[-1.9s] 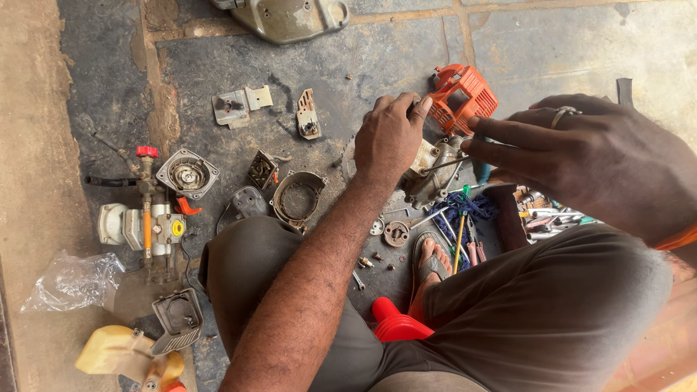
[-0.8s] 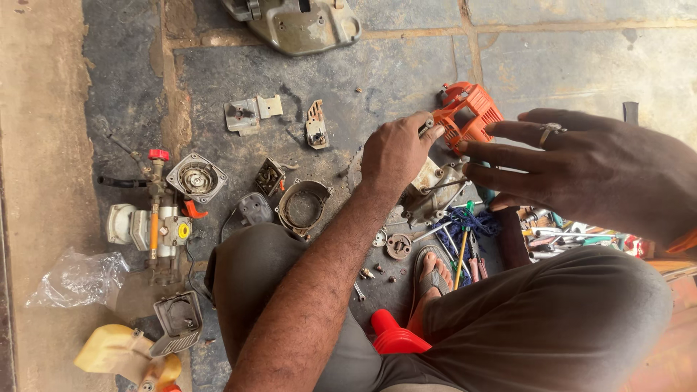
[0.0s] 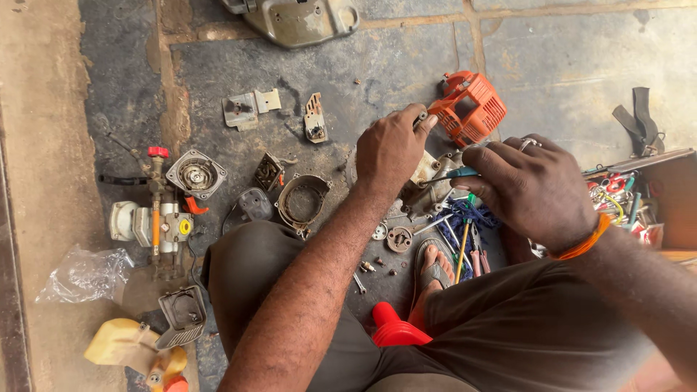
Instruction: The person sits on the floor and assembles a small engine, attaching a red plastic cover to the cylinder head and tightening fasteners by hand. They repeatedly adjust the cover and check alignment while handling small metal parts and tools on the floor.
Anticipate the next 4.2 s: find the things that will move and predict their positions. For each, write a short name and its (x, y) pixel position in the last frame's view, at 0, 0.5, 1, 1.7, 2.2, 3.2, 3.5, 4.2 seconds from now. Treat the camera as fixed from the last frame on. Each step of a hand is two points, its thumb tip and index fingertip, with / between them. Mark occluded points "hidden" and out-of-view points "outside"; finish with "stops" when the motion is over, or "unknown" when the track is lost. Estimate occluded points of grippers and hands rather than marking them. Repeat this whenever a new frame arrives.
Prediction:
small metal engine block: (427, 181) (424, 175) (429, 173) (431, 177) (425, 173) (417, 167) (417, 167) (416, 174)
teal T-handle wrench: (453, 174) (454, 172) (578, 131) hidden hidden (447, 221) stops
small dark hex key: hidden hidden hidden hidden hidden (520, 105) (463, 152) (432, 171)
left hand: (432, 121)/(418, 111) (429, 115)/(414, 105) (430, 117)/(412, 104) (439, 129)/(409, 97) (420, 114)/(388, 98) (408, 119)/(383, 108) (401, 122)/(376, 109) (423, 121)/(393, 107)
right hand: (457, 187)/(473, 163) (455, 168)/(476, 155) (605, 112)/(594, 115) (435, 206)/(435, 196) (428, 201)/(413, 186) (526, 124)/(528, 119) (471, 169)/(466, 150) (443, 180)/(434, 165)

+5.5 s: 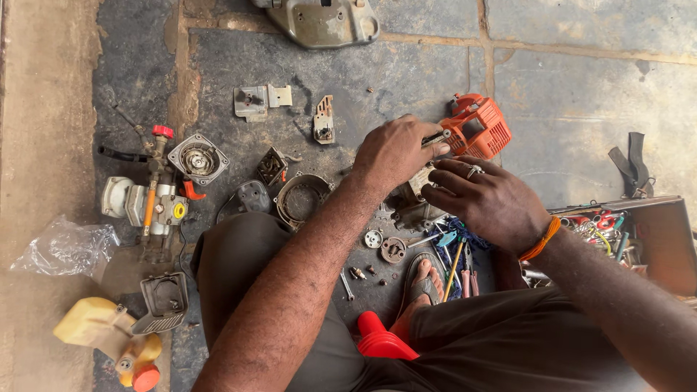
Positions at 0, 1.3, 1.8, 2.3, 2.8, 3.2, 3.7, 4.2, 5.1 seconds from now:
small metal engine block: (416, 192) (423, 192) (426, 194) (438, 189) (444, 186) (445, 183) (429, 187) (431, 188) (419, 192)
left hand: (445, 152)/(436, 132) (455, 146)/(440, 134) (453, 141)/(422, 131) (451, 138)/(420, 128) (446, 136)/(418, 131) (444, 133)/(414, 125) (439, 137)/(420, 122) (444, 137)/(419, 126) (466, 144)/(442, 138)
right hand: (450, 207)/(425, 189) (449, 208)/(431, 193) (443, 205)/(446, 180) (447, 203)/(461, 189) (440, 205)/(457, 206) (433, 206)/(446, 218) (438, 207)/(444, 195) (461, 187)/(460, 173) (444, 206)/(429, 191)

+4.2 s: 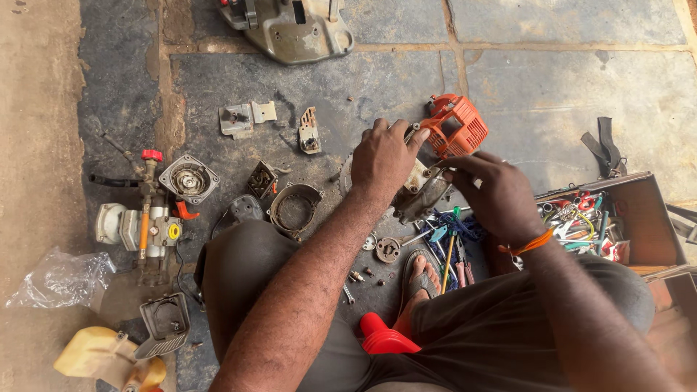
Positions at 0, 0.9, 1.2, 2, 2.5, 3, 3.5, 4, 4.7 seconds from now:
small metal engine block: (418, 185) (407, 189) (406, 191) (408, 191) (406, 191) (406, 191) (406, 191) (406, 191) (395, 185)
small dark hex key: (435, 172) hidden hidden hidden hidden (416, 189) (414, 191) (411, 194) hidden
left hand: (425, 135)/(401, 128) (445, 140)/(423, 137) (447, 140)/(424, 136) (449, 140)/(428, 132) (449, 140)/(426, 135) (444, 140)/(415, 140) (439, 142)/(411, 136) (434, 143)/(406, 138) (428, 130)/(400, 116)
right hand: (445, 180)/(443, 166) (431, 200)/(415, 186) (435, 198)/(415, 184) (439, 199)/(417, 186) (437, 200)/(415, 188) (422, 199)/(419, 179) (420, 200)/(420, 177) (413, 202)/(420, 187) (415, 198)/(408, 181)

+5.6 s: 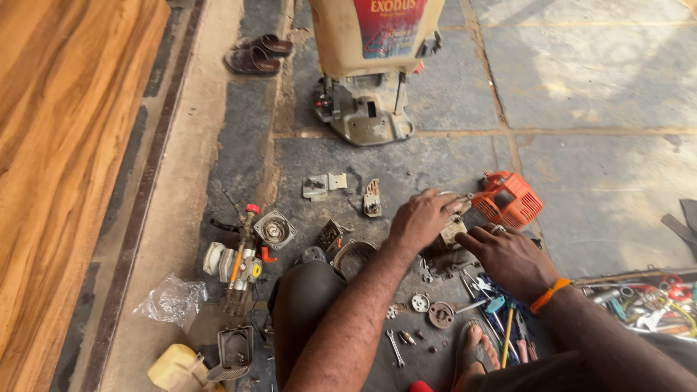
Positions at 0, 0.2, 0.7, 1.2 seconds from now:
right hand: (484, 251)/(457, 231) (486, 254)/(457, 234) (482, 254)/(458, 235) (495, 224)/(486, 210)

